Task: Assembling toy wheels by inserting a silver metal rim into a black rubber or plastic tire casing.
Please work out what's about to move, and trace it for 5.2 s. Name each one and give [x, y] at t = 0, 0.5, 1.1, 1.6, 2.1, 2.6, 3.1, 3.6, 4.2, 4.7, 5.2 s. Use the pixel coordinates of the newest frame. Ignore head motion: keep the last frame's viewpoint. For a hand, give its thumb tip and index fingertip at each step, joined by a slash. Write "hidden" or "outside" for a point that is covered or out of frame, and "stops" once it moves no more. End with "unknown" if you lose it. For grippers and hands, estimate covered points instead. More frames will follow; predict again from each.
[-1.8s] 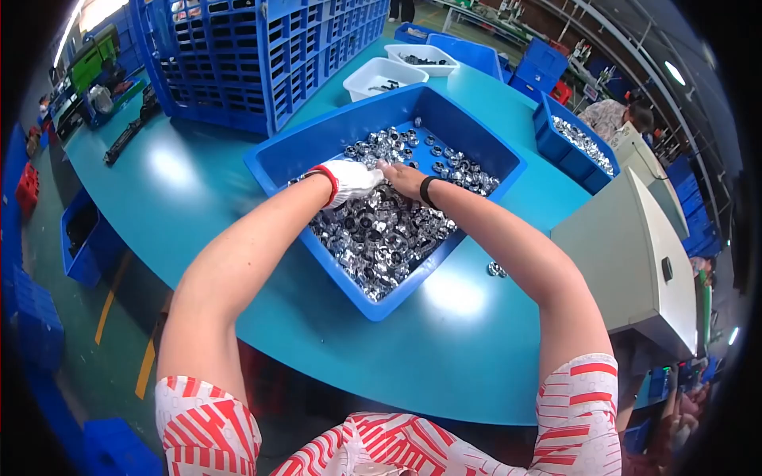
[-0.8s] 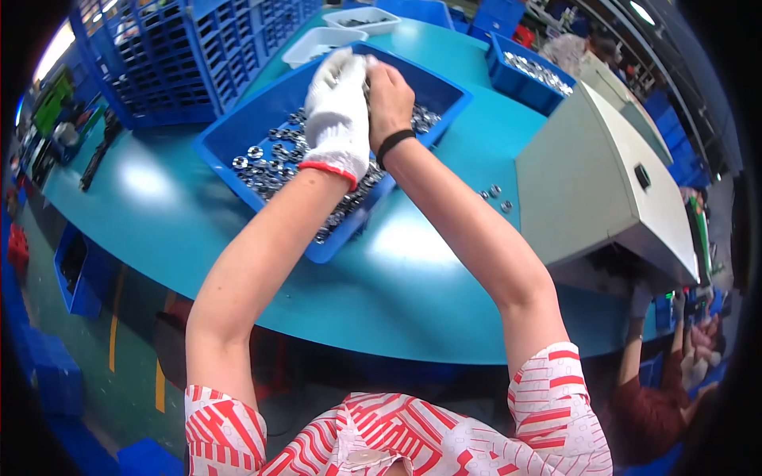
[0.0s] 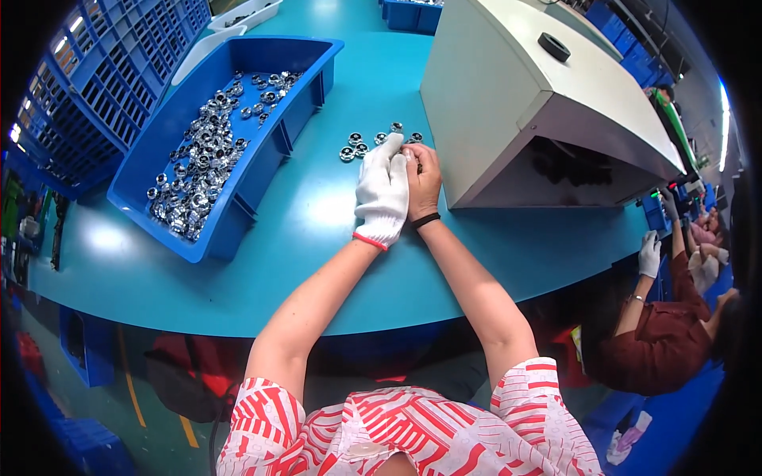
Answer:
handful of silver rims: [412, 161] [396, 182] [392, 180] [391, 192] stops
handful of silver rims: hidden hidden hidden [211, 175] [214, 177] [203, 183] [193, 131] [352, 125] [391, 153] [391, 158] [386, 154]
left hand: [399, 158]/[395, 140] [386, 165]/[384, 151] [374, 186]/[379, 162] [208, 205]/[189, 161] [213, 216]/[203, 163] [203, 146]/[211, 149] [192, 96]/[205, 90] [365, 104]/[372, 94] [411, 133]/[408, 138] [393, 157]/[395, 132] [381, 110]/[373, 107]
right hand: [408, 151]/[407, 149] [408, 169]/[414, 153] [402, 193]/[415, 161] [256, 170]/[246, 126] [238, 209]/[234, 171] [225, 199]/[210, 185] [216, 155]/[199, 137] [360, 154]/[345, 129] [398, 181]/[387, 157] [393, 175]/[399, 143] [404, 183]/[403, 148]

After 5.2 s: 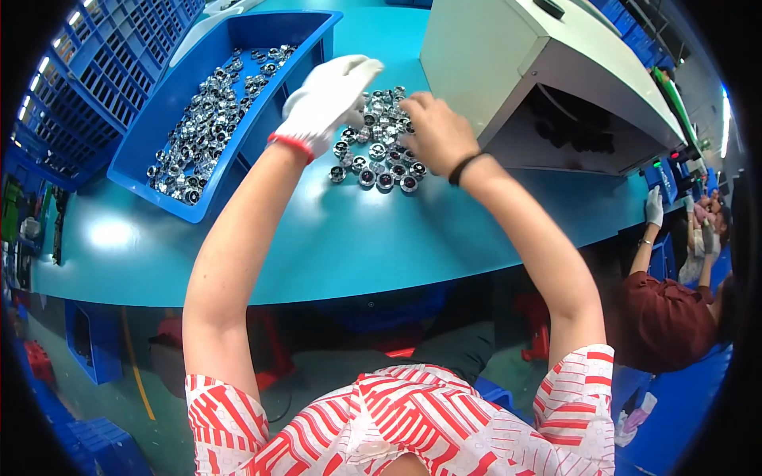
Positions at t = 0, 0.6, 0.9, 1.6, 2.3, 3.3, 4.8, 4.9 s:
bunch of black tires: hidden [495, 103] [495, 103] [472, 103] [484, 150] [483, 168] [496, 171] [498, 168]
left hand: [379, 70]/[371, 70] [345, 150]/[334, 131] [348, 156]/[341, 134] [347, 162]/[341, 138] [351, 160]/[343, 138] [354, 161]/[345, 138] [339, 136]/[332, 122] [334, 136]/[329, 122]
right hand: [404, 145]/[401, 110] [419, 213]/[418, 192] [502, 103]/[514, 88] [479, 79]/[490, 57] [464, 155]/[469, 129] [487, 134]/[488, 115] [524, 177]/[530, 163] [520, 193]/[522, 182]

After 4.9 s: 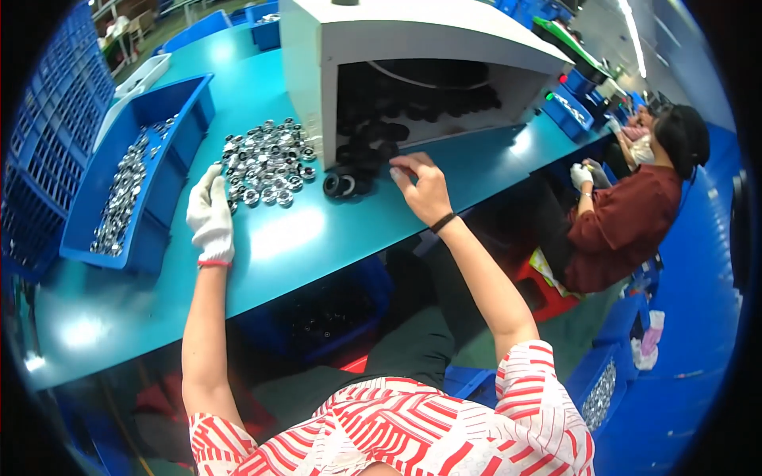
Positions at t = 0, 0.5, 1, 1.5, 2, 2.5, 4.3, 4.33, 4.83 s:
black rubber tire: hidden [331, 182] [286, 283] [273, 302] [285, 313] [305, 338] [327, 328] stops
silver wheel rim: hidden hidden [277, 203] [277, 202] [285, 227] [315, 318] [319, 322] [321, 322] [327, 318]
left hand: [221, 177]/[216, 168] [244, 235]/[242, 218] [276, 292]/[287, 275] [259, 307]/[270, 295] [271, 317]/[283, 306] [305, 325]/[315, 311] [316, 330]/[324, 317] stops
right hand: [397, 172]/[396, 161] [340, 190]/[334, 183] [298, 270]/[288, 276] [295, 208]/[296, 193] [298, 231]/[295, 216] [332, 324]/[321, 310] [334, 326]/[330, 312] [334, 327]/[330, 313] [343, 330]/[336, 312]

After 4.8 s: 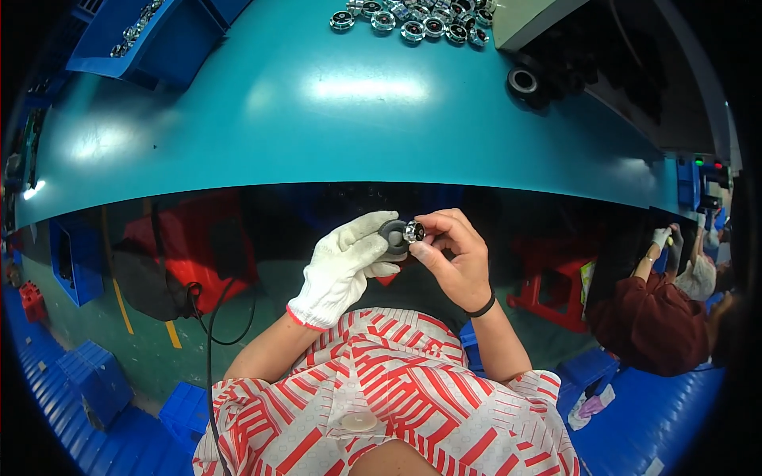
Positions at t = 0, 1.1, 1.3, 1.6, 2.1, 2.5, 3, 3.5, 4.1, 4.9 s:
black rubber tire: [394, 238] [392, 238] [392, 238] [388, 237] [375, 250] [383, 247] [383, 241] [388, 247] [380, 234] [381, 235]
silver wheel rim: [413, 232] [419, 232] [419, 232] [411, 235] [390, 255] [390, 250] [385, 243] [385, 252] [379, 233] [380, 235]
left hand: [382, 238]/[392, 216] [378, 239]/[389, 215] [378, 239]/[390, 215] [379, 239]/[384, 216] [379, 241]/[394, 216] [385, 239]/[390, 221] [385, 251]/[387, 227] [387, 260]/[381, 231] [385, 237]/[381, 221] [379, 237]/[385, 221]
right hand: [415, 247]/[419, 222] [420, 248]/[425, 222] [418, 249]/[423, 222] [410, 251]/[416, 223] [396, 269]/[404, 240] [397, 265]/[403, 239] [393, 263]/[398, 236] [396, 258]/[396, 227] [388, 255]/[390, 221] [389, 256]/[388, 220]

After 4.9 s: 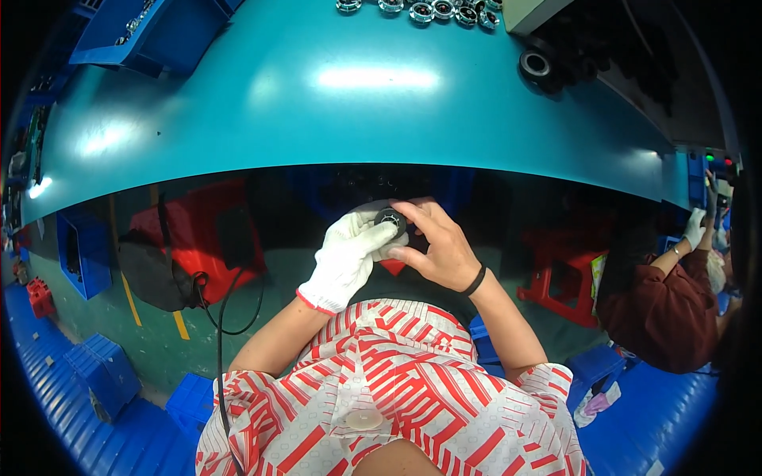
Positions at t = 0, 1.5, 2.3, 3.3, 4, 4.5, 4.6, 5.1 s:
black rubber tire: [391, 223] [405, 219] [393, 230] [246, 83] stops
silver wheel rim: [389, 221] [413, 220] hidden [244, 80] stops
black rubber tire: [536, 65] [536, 65] [536, 65] [535, 63] [364, 200] [362, 214] [373, 218] [391, 227]
silver wheel rim: hidden hidden hidden [418, 18] [418, 18] [396, 156] [401, 201] [418, 215]
left hand: [389, 224]/[395, 208] [380, 222]/[382, 204] [360, 225]/[368, 191] [419, 237]/[426, 198] [349, 194]/[373, 169] [344, 218]/[370, 187] [357, 224]/[378, 194] [376, 230]/[388, 205]
right hand: [399, 244]/[398, 207] [410, 235]/[406, 208] [398, 252]/[387, 223] [534, 87]/[534, 70] [424, 41]/[429, 18] [406, 157]/[404, 131] [410, 203]/[408, 176] [427, 218]/[417, 200]

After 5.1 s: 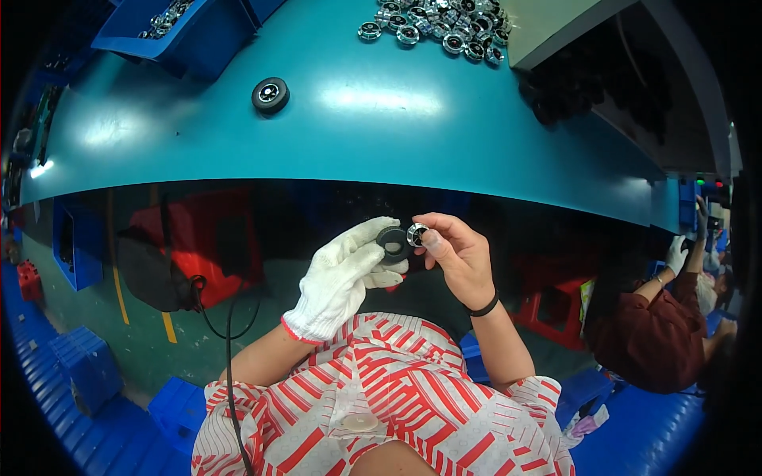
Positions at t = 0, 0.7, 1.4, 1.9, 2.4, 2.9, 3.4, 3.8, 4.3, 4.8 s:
black rubber tire: [393, 244] [374, 238] [382, 237] [389, 242] [391, 241] [388, 244] [389, 245] [380, 247] [374, 244] [384, 239]
silver wheel rim: [418, 234] [394, 259] [398, 256] [401, 246] [396, 250] [395, 247] [395, 247] [382, 251] hidden hidden
left hand: [379, 246]/[390, 224] [383, 253]/[371, 202] [367, 234]/[387, 221] [371, 236]/[395, 232] [369, 236]/[396, 233] [372, 240]/[393, 234] [373, 242]/[393, 239] [389, 256]/[390, 237] [375, 252]/[375, 220] [383, 239]/[386, 219]
right hand: [426, 237]/[417, 220] [403, 270]/[400, 252] [405, 262]/[403, 243] [410, 250]/[407, 233] [405, 254]/[403, 239] [403, 256]/[403, 241] [401, 262]/[402, 238] [395, 268]/[393, 241] [382, 253]/[382, 233] [389, 248]/[395, 230]

